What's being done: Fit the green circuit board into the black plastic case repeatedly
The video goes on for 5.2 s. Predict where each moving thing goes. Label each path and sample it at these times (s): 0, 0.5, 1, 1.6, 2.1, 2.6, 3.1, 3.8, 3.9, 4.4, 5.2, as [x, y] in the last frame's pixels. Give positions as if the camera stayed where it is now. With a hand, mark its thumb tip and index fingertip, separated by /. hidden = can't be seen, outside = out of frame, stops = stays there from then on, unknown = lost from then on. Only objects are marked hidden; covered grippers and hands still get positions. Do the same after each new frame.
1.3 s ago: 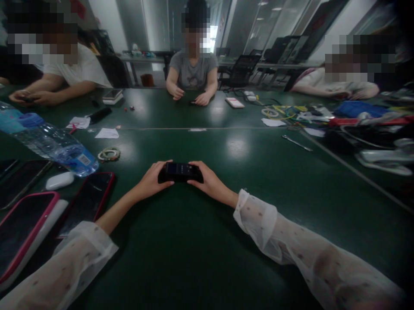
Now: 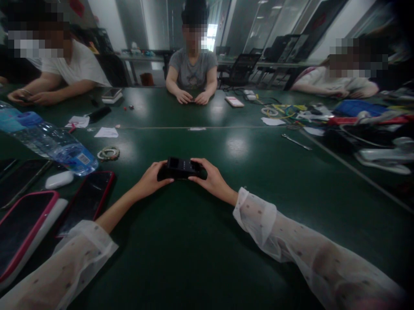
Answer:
black plastic case cover: [185, 166] [193, 156] [203, 154] [199, 159] [199, 159] [199, 158] [198, 157] [199, 155] [200, 154] [191, 156] [183, 164]
green circuit board in black base: [179, 176] [179, 170] [179, 170] [179, 170] [179, 170] [180, 169] [182, 166] [181, 166] [181, 166] [180, 168] [181, 171]
right hand: [192, 178]/[191, 161] [197, 168]/[203, 152] [204, 164]/[211, 152] [201, 167]/[209, 150] [202, 167]/[206, 153] [203, 167]/[206, 153] [203, 165]/[204, 152] [203, 163]/[205, 149] [204, 162]/[207, 148] [198, 167]/[202, 146] [193, 175]/[189, 157]

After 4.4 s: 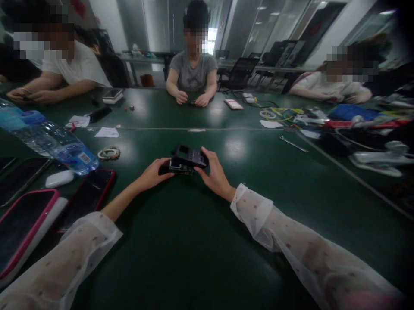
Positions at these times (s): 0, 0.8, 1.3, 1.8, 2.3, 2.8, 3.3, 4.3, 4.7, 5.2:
black plastic case cover: [191, 156] [182, 164] [182, 164] [187, 163] [184, 164] [183, 164] [187, 164] [202, 149] [204, 154] [203, 154]
right hand: [197, 167]/[202, 146] [192, 175]/[189, 157] [193, 175]/[190, 158] [193, 174]/[192, 157] [193, 175]/[191, 158] [192, 175]/[191, 158] [194, 174]/[192, 158] [205, 159]/[213, 146] stops

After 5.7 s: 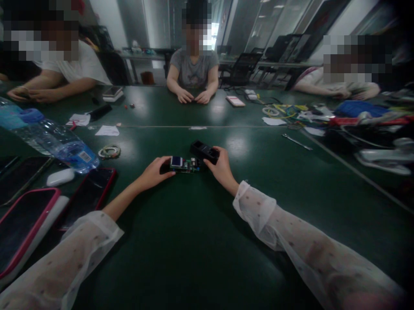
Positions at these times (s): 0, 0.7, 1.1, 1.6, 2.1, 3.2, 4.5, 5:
black plastic case cover: [204, 152] [205, 145] [192, 154] [188, 160] [184, 163] [186, 163] [202, 151] [202, 154]
right hand: [207, 160]/[213, 148] [207, 156]/[215, 143] [199, 164]/[202, 147] [195, 171]/[194, 154] [193, 175]/[192, 157] [194, 174]/[193, 157] [205, 160]/[211, 148] [204, 161]/[211, 148]

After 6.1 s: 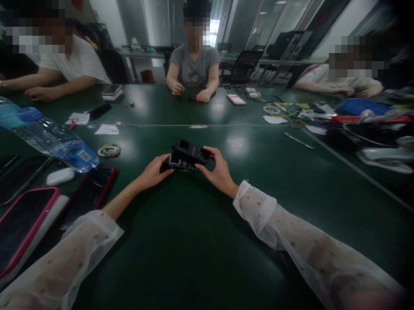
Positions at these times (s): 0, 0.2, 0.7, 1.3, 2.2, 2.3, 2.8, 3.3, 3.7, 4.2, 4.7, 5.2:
black plastic case cover: [191, 152] [188, 156] [187, 158] [183, 162] [183, 164] [183, 164] [184, 162] [186, 161] [190, 152] [199, 147] [202, 153] [202, 153]
right hand: [198, 165]/[204, 148] [196, 168]/[199, 150] [194, 171]/[195, 154] [192, 175]/[190, 157] [193, 175]/[191, 159] [193, 175]/[191, 158] [193, 175]/[192, 157] [193, 173]/[193, 155] [198, 165]/[203, 148] [203, 159]/[210, 146] stops

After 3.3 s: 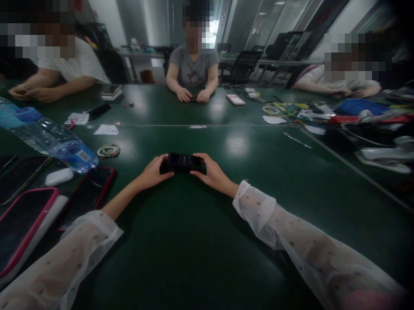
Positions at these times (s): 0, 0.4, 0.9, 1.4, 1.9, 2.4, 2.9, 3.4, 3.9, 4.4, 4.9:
black plastic case cover: [186, 161] [190, 152] [199, 147] [201, 153] [201, 153] [201, 153] [201, 153] [203, 150] [191, 152] [187, 160] [182, 163]
right hand: [193, 173]/[193, 155] [197, 165]/[202, 148] [203, 159]/[209, 146] [204, 160]/[210, 148] [203, 161]/[210, 147] [203, 161]/[210, 148] [203, 161]/[209, 149] [205, 158]/[211, 147] [198, 165]/[201, 147] [193, 172]/[193, 154] [191, 176]/[190, 158]

